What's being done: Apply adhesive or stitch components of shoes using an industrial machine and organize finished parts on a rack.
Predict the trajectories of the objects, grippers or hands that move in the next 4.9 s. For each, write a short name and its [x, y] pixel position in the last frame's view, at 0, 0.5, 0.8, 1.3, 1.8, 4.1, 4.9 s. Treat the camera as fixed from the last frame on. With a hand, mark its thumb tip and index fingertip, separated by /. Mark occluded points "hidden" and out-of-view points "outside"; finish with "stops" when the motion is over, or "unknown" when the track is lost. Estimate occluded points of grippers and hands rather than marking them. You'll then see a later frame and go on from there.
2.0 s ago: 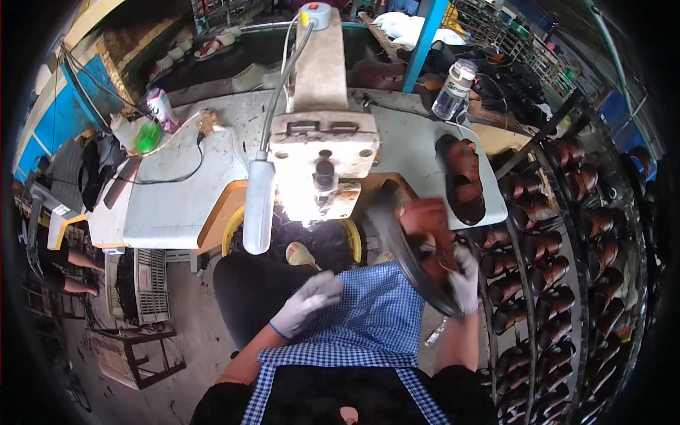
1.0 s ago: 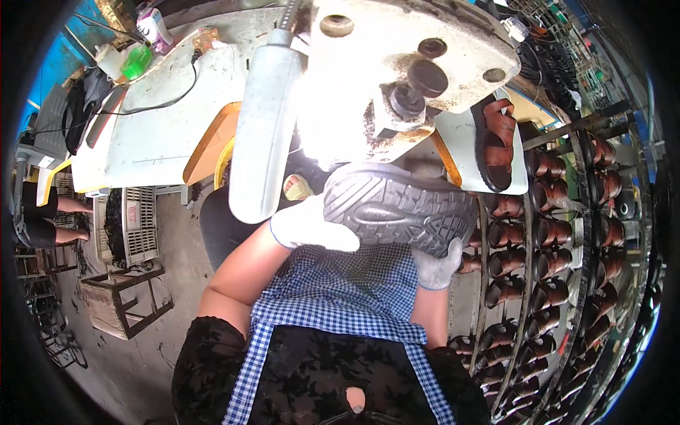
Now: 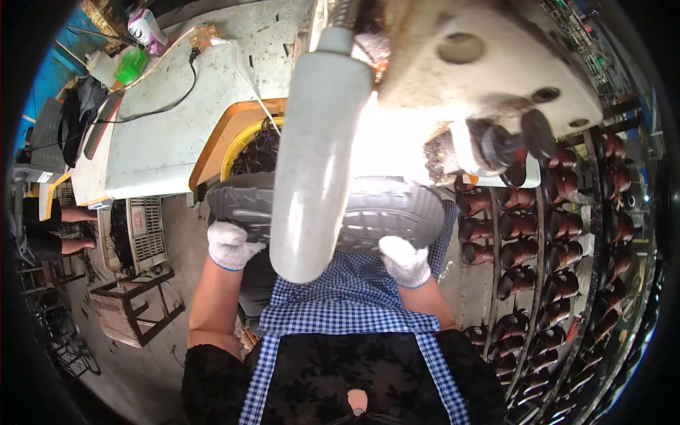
brown leather sandal with black sole: [338, 212] [327, 219] [335, 235] [349, 233] [375, 199] [373, 199] [502, 132]
left hand: [249, 237]/[261, 173] [231, 225]/[261, 179] [309, 205]/[322, 177] [306, 206]/[313, 184] [343, 203]/[328, 159] [357, 214]/[341, 171] [338, 235]/[348, 226]
right hand: [379, 242]/[391, 188] [351, 239]/[338, 193] [347, 235]/[318, 199] [364, 232]/[377, 197] [381, 199]/[372, 154] [413, 202]/[431, 164] [488, 190]/[512, 178]

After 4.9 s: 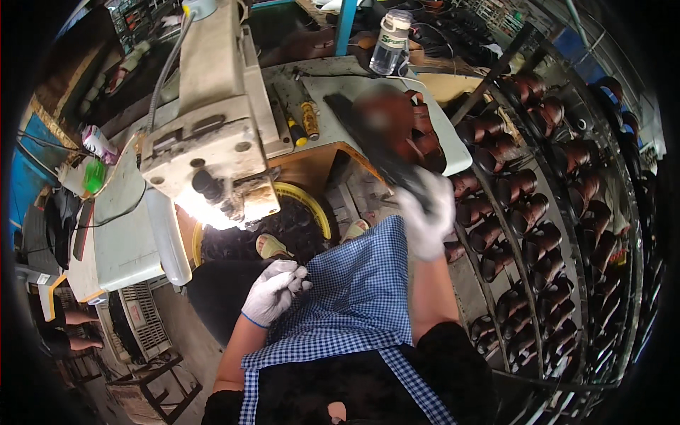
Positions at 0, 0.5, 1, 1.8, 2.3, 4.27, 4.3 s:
brown leather sandal with black sole: [382, 138] [365, 153] stops
brown leather sandal with black sole: [423, 133] [423, 129] [350, 266] [336, 237] [278, 250] [247, 241] [245, 241]
left hand: [286, 275]/[292, 265] [294, 270]/[300, 260] [280, 269]/[298, 245] [284, 281]/[298, 225] [216, 286]/[226, 237] [255, 249]/[252, 228] [256, 249]/[253, 229]
right hand: [398, 193]/[415, 172] [437, 175]/[442, 159] [409, 268]/[399, 239] [399, 252]/[396, 203] [322, 276]/[318, 223] [298, 231]/[287, 192] [292, 226]/[281, 188]

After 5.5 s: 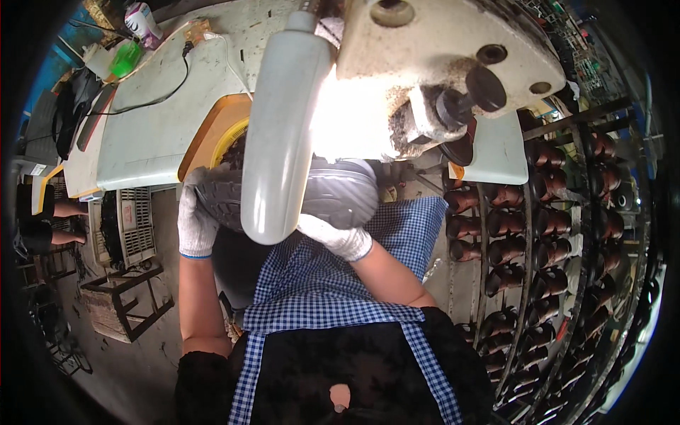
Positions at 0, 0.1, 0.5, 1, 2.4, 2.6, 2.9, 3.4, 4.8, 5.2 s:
brown leather sandal with black sole: [459, 143] [459, 143] [459, 143] [459, 143] [459, 143] [459, 143] [459, 143] [459, 143] [488, 216] [485, 235]
brown leather sandal with black sole: [313, 194] [312, 194] [346, 182] [397, 196] [380, 199] [386, 199] [376, 202] [364, 230] [511, 204] [499, 219]
left hand: [188, 187]/[204, 168] [186, 188]/[199, 169] [351, 211]/[334, 158] [314, 191]/[332, 174] [357, 235]/[356, 176] [370, 234]/[366, 173] [351, 230]/[349, 177] [322, 247]/[333, 192] [440, 194]/[437, 168] [453, 196]/[441, 193]
right hand: [295, 221]/[296, 182] [295, 224]/[291, 182] [348, 213]/[348, 165] [483, 198]/[477, 173] [461, 190]/[428, 175] [470, 186]/[433, 171] [462, 186]/[441, 175] [418, 247]/[413, 239] [461, 246]/[476, 239] [453, 266]/[473, 250]

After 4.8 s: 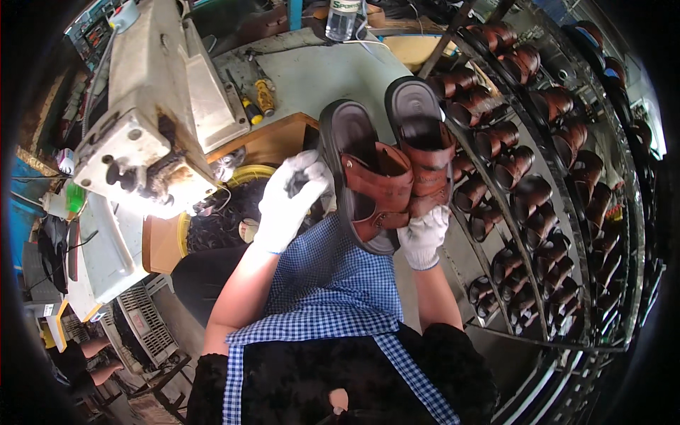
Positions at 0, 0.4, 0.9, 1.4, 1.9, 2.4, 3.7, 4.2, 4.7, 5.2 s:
brown leather sandal with black sole: [363, 178] [367, 197] [381, 240] [446, 253] [440, 244] [441, 243] hidden hidden [450, 234] [450, 234]
brown leather sandal with black sole: [422, 149] [420, 170] [415, 224] [461, 263] stops
left hand: [324, 183]/[316, 163] [339, 178]/[327, 182] [283, 261]/[280, 236] [287, 261]/[285, 256] [286, 258]/[288, 254] [283, 260]/[286, 256] [289, 275]/[290, 271] [292, 274]/[295, 269] [283, 277]/[286, 274] [291, 275]/[295, 273]
right hand: [399, 214]/[408, 201] [402, 237]/[409, 212] [395, 270]/[401, 271] [436, 268]/[435, 277] [442, 263]/[443, 267] [418, 260]/[426, 254] [439, 102]/[453, 88] [441, 95]/[456, 88] [408, 147]/[420, 139] [408, 131]/[411, 128]

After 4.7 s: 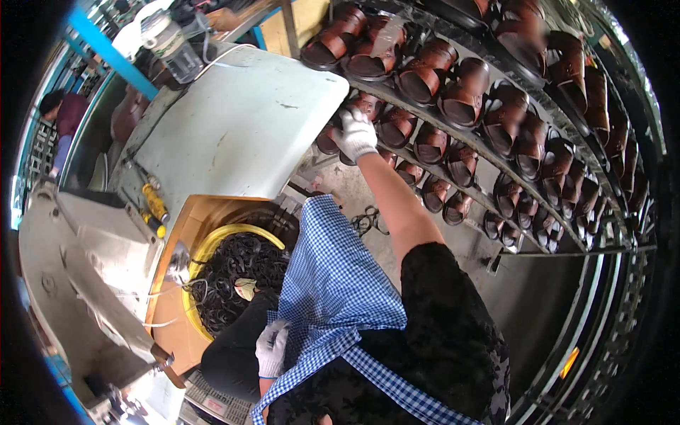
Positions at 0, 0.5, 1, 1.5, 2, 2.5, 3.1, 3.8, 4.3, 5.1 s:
brown leather sandal with black sole: hidden [338, 109] [331, 186] [266, 320] [231, 322] [226, 324] [227, 322] [198, 361] [199, 378] [196, 348]
left hand: [283, 332]/[285, 326] [289, 325]/[292, 320] [290, 319]/[294, 313] [224, 331]/[231, 309] [239, 368]/[212, 316] [233, 367]/[210, 315] [225, 355]/[212, 307] [211, 391]/[194, 358] [192, 374]/[190, 338] [201, 346]/[179, 326]
right hand: [336, 129]/[344, 111] [333, 105]/[336, 99] [348, 200]/[351, 182] [333, 266]/[310, 251] [305, 266]/[281, 240] [302, 280]/[279, 236] [301, 282]/[278, 236] [237, 347]/[208, 313] [212, 371]/[190, 350] [207, 323]/[179, 302]

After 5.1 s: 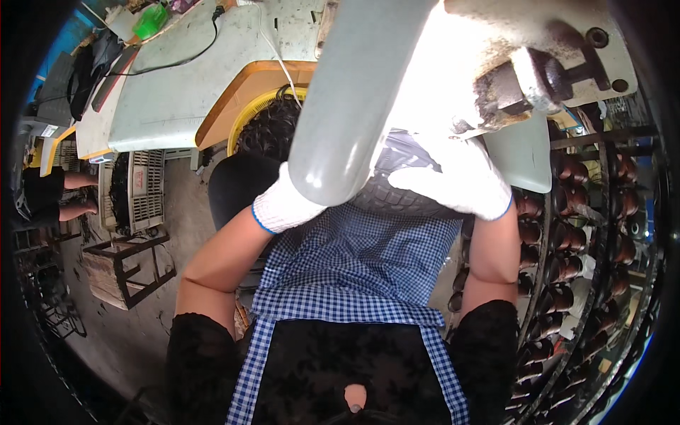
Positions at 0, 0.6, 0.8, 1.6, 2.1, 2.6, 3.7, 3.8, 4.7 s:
brown leather sandal with black sole: [395, 175] [404, 179] [408, 181] [348, 168] [388, 167] [416, 203] hidden hidden hidden
brown leather sandal with black sole: [528, 208] [528, 208] [528, 208] [528, 208] hidden hidden [517, 211] [519, 212] [418, 216]
left hand: [366, 171]/[352, 124] [279, 150]/[285, 124] [288, 145]/[282, 120] [224, 152]/[246, 127] [380, 183]/[366, 138] [337, 179]/[364, 160] [354, 221]/[357, 216] [356, 218]/[361, 214] [374, 244]/[393, 180]
right hand: [406, 172]/[402, 124] [505, 192]/[491, 141] [467, 205]/[468, 144] [354, 194]/[359, 142] [413, 187]/[440, 141] [483, 240]/[481, 209] [489, 197]/[500, 194] [494, 212]/[507, 209] [452, 254]/[450, 208]

